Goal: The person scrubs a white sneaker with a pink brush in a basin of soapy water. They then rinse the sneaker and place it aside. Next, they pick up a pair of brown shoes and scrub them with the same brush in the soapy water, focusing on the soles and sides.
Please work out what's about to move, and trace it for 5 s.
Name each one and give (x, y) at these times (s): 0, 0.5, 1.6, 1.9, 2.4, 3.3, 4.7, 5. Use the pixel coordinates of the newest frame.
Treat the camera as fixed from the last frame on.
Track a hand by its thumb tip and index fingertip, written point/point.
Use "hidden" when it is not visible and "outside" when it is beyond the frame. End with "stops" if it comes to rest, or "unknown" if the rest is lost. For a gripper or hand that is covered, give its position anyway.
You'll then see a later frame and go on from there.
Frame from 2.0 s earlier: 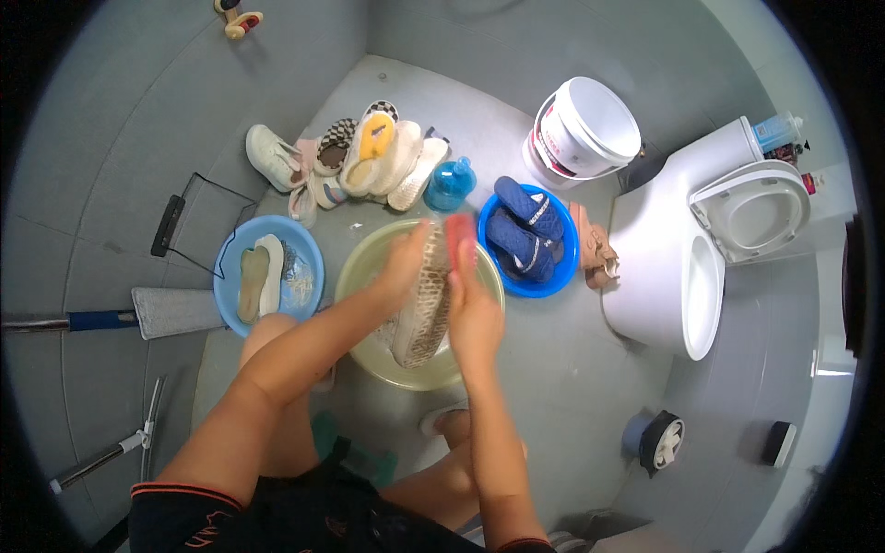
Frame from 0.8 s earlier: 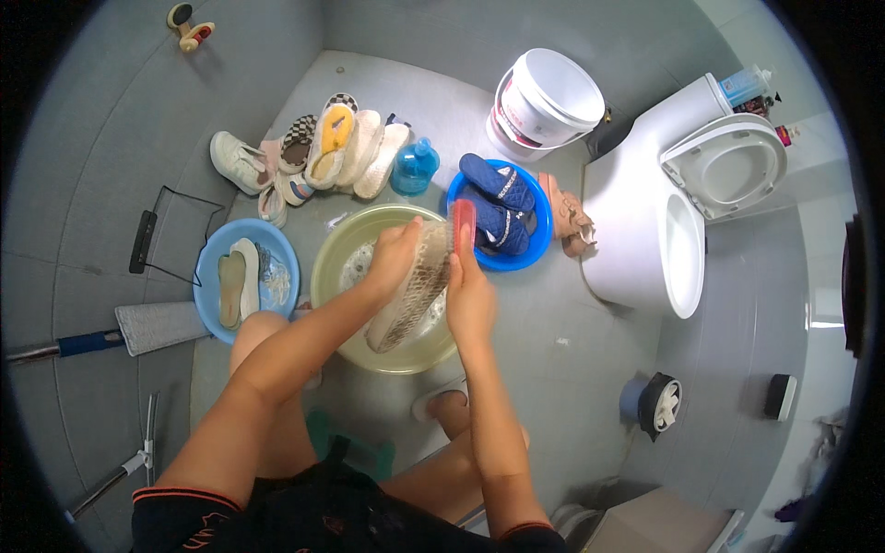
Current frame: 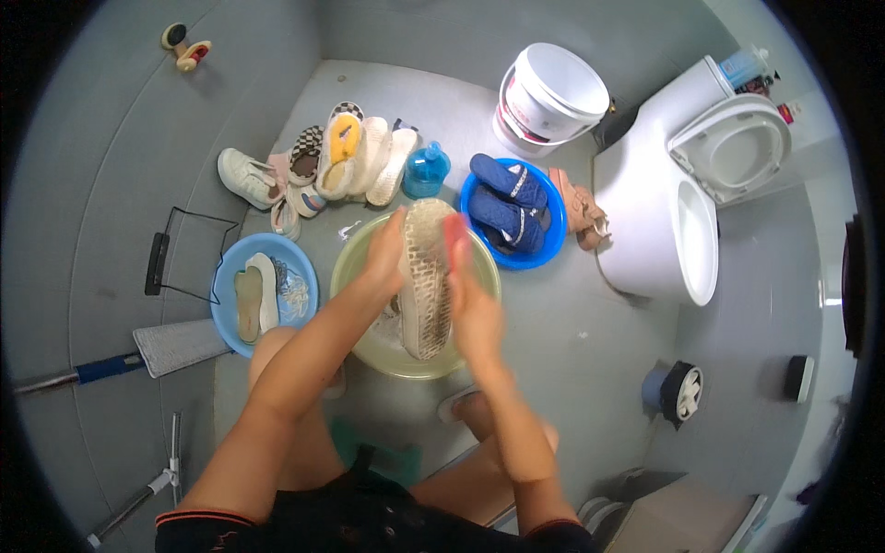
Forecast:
cream and yellow slipper: (426, 279) (420, 260) (432, 278) (437, 277) (431, 262) (469, 256) (436, 283) (431, 286)
pink scrub brush: (455, 243) (433, 264) (477, 229) (485, 225) (439, 260) (516, 244) (464, 253) (460, 245)
left hand: (401, 209)/(423, 214) (393, 203)/(418, 204) (414, 213)/(433, 221) (416, 211)/(436, 218) (406, 202)/(433, 201) (458, 232)/(454, 220) (430, 217)/(444, 230) (432, 218)/(449, 235)
right hand: (452, 282)/(463, 244) (430, 307)/(444, 266) (465, 261)/(481, 224) (466, 264)/(481, 225) (436, 304)/(443, 261) (452, 273)/(530, 246) (452, 293)/(472, 243) (451, 274)/(468, 233)

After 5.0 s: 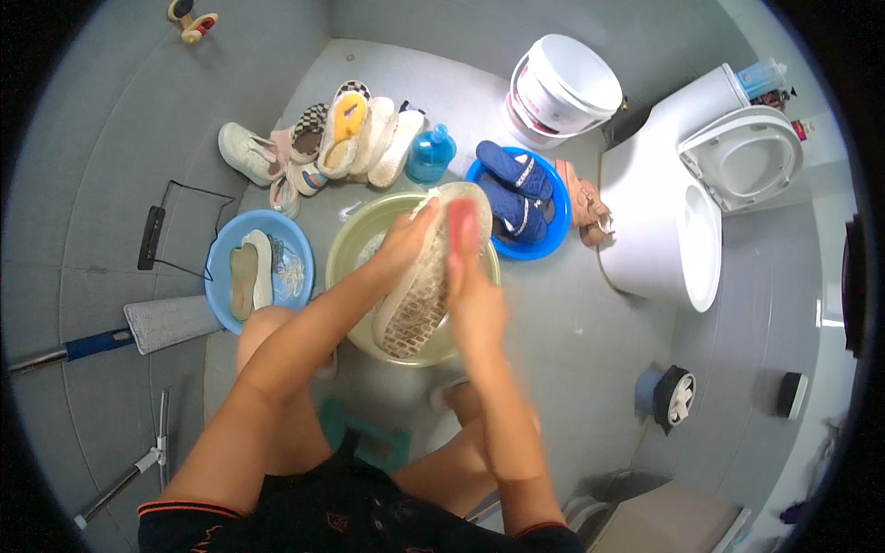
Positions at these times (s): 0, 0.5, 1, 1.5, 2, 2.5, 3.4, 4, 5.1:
cream and yellow slipper: (429, 271) (416, 266) (425, 270) (431, 260) (419, 248) (428, 254) (415, 240) (438, 273) (400, 217)
pink scrub brush: (462, 231) (449, 227) (447, 252) (485, 227) (447, 257) (481, 224) (436, 254) (479, 217) (403, 279)
left hand: (434, 201)/(451, 220) (423, 199)/(437, 211) (428, 201)/(440, 214) (418, 189)/(439, 199) (402, 178)/(432, 183) (413, 184)/(444, 193) (395, 175)/(428, 180) (435, 199)/(457, 210) (368, 160)/(401, 166)
right hand: (451, 260)/(471, 219) (446, 254)/(466, 213) (437, 276)/(460, 234) (465, 260)/(492, 220) (444, 281)/(467, 240) (461, 258)/(486, 218) (426, 289)/(448, 244) (468, 248)/(487, 209) (407, 321)/(415, 274)

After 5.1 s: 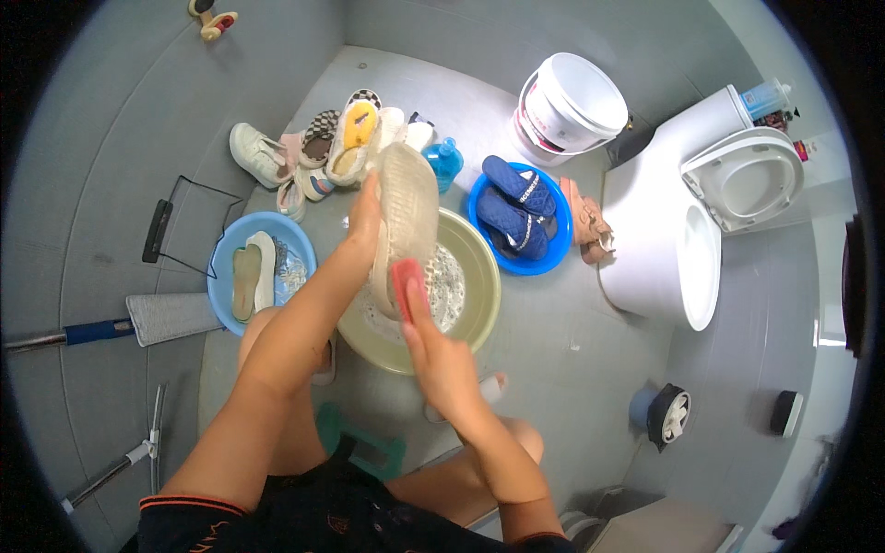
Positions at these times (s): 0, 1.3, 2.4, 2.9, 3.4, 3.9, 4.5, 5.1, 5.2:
cream and yellow slipper: (405, 227) (402, 221) (455, 222) (424, 195) (410, 189) (408, 196) (406, 194) (411, 196) (417, 193)
pink scrub brush: (407, 288) (425, 276) (488, 259) (479, 274) (448, 254) (445, 257) (452, 266) (448, 244) (451, 245)
left hand: (377, 170)/(407, 177) (369, 168)/(404, 173) (435, 205)/(472, 221) (412, 182)/(455, 190) (416, 204)/(440, 204) (424, 215)/(435, 209) (422, 234)/(429, 216) (427, 221)/(436, 216) (418, 203)/(440, 208)
right hand: (408, 329)/(419, 283) (423, 309)/(436, 267) (429, 293)/(510, 252) (455, 308)/(493, 264) (444, 286)/(459, 250) (441, 286)/(455, 251) (450, 288)/(463, 254) (448, 270)/(459, 242) (448, 273)/(462, 241)

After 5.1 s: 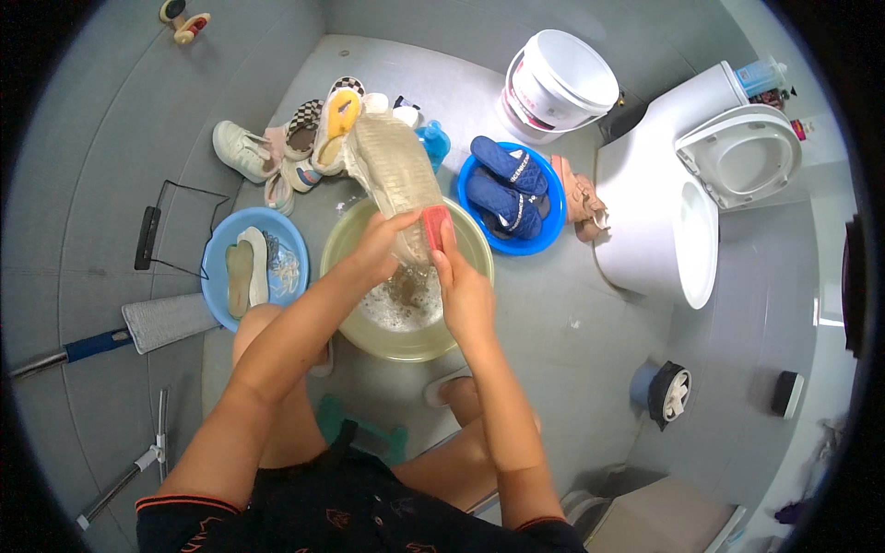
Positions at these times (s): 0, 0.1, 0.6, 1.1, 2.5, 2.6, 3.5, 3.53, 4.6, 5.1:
cream and yellow slipper: (397, 184) (402, 181) (417, 169) (416, 175) (421, 183) (422, 178) (447, 220) (444, 220) (414, 179) (427, 179)
pink scrub brush: (436, 231) (438, 232) (420, 255) (434, 247) (441, 232) (434, 240) (455, 215) (452, 218) (422, 237) (423, 258)
left hand: (414, 208)/(423, 202) (404, 190)/(427, 194) (383, 166)/(444, 180) (399, 182)/(439, 189) (407, 186)/(445, 197) (400, 178)/(443, 188) (430, 219)/(463, 223) (426, 216)/(459, 224) (403, 196)/(434, 216) (406, 180)/(446, 193)
right hand: (437, 257)/(447, 228) (437, 261)/(449, 227) (418, 295)/(428, 251) (431, 269)/(449, 229) (435, 261)/(446, 226) (432, 276)/(440, 238) (447, 247)/(460, 210) (442, 256)/(455, 219) (417, 275)/(424, 240) (423, 293)/(430, 253)

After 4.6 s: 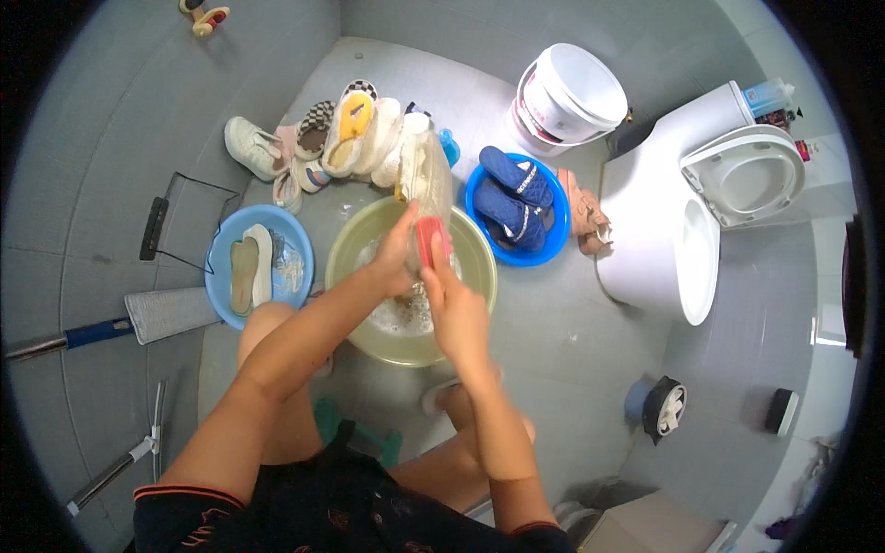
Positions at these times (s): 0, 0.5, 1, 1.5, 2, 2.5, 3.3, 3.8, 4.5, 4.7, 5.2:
cream and yellow slipper: (426, 187) (439, 188) (471, 202) (436, 193) (444, 207) (441, 199) (453, 217) (450, 223) (449, 261) (424, 225) (442, 253)
pink scrub brush: (431, 245) (431, 265) (526, 234) (416, 263) (425, 265) (439, 245) (473, 243) (473, 232) (512, 220) (440, 243) (493, 222)
left hand: (414, 203)/(443, 224) (419, 187)/(457, 202) (442, 207)/(480, 222) (407, 191)/(450, 207) (423, 207)/(456, 227) (425, 218)/(451, 230) (428, 213)/(462, 225) (429, 206)/(468, 222) (439, 249)/(461, 256) (403, 210)/(445, 224) (422, 217)/(457, 235)
right hand: (425, 282)/(433, 248) (430, 299)/(439, 261) (517, 254)/(533, 231) (411, 299)/(424, 254) (417, 302)/(430, 258) (428, 281)/(441, 241) (457, 275)/(479, 237) (459, 270)/(478, 230) (493, 246)/(514, 214) (426, 283)/(444, 241) (472, 258)/(498, 219)

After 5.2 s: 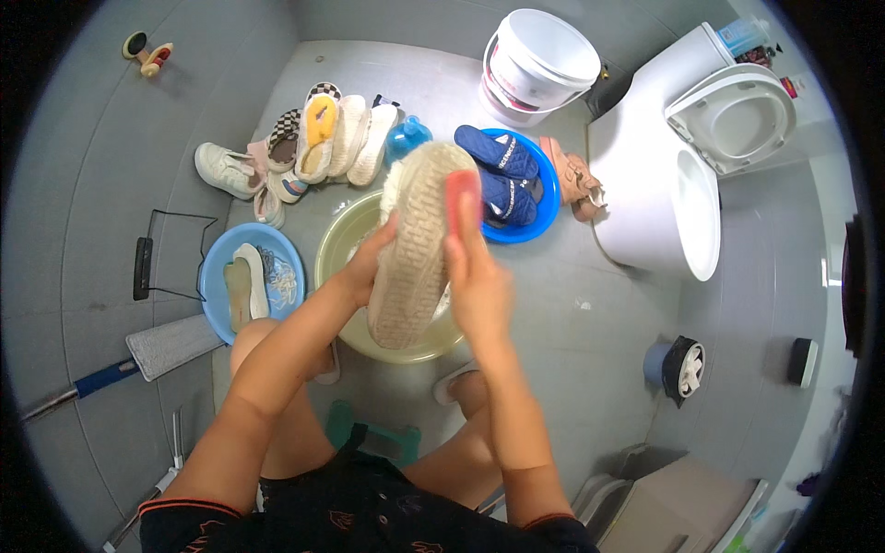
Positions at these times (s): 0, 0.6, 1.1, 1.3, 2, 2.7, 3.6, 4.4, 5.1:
cream and yellow slipper: (419, 245) (424, 258) (412, 244) (422, 244) (415, 243) (395, 251) (391, 266) (394, 259) (397, 267)
pink scrub brush: (462, 205) (480, 213) (465, 215) (481, 206) (480, 219) (517, 243) (503, 266) (498, 269) (486, 253)
left hand: (392, 212)/(433, 223) (424, 253)/(435, 243) (426, 249)/(427, 232) (429, 257)/(429, 234) (409, 222)/(414, 217) (406, 265)/(397, 241) (404, 273)/(419, 249) (410, 284)/(397, 242) (391, 258)/(384, 238)
right hand: (446, 245)/(466, 200) (469, 246)/(485, 205) (454, 257)/(470, 214) (465, 246)/(484, 204) (469, 243)/(487, 210) (508, 267)/(527, 240) (495, 292)/(512, 265) (490, 293)/(504, 265) (477, 281)/(492, 251)

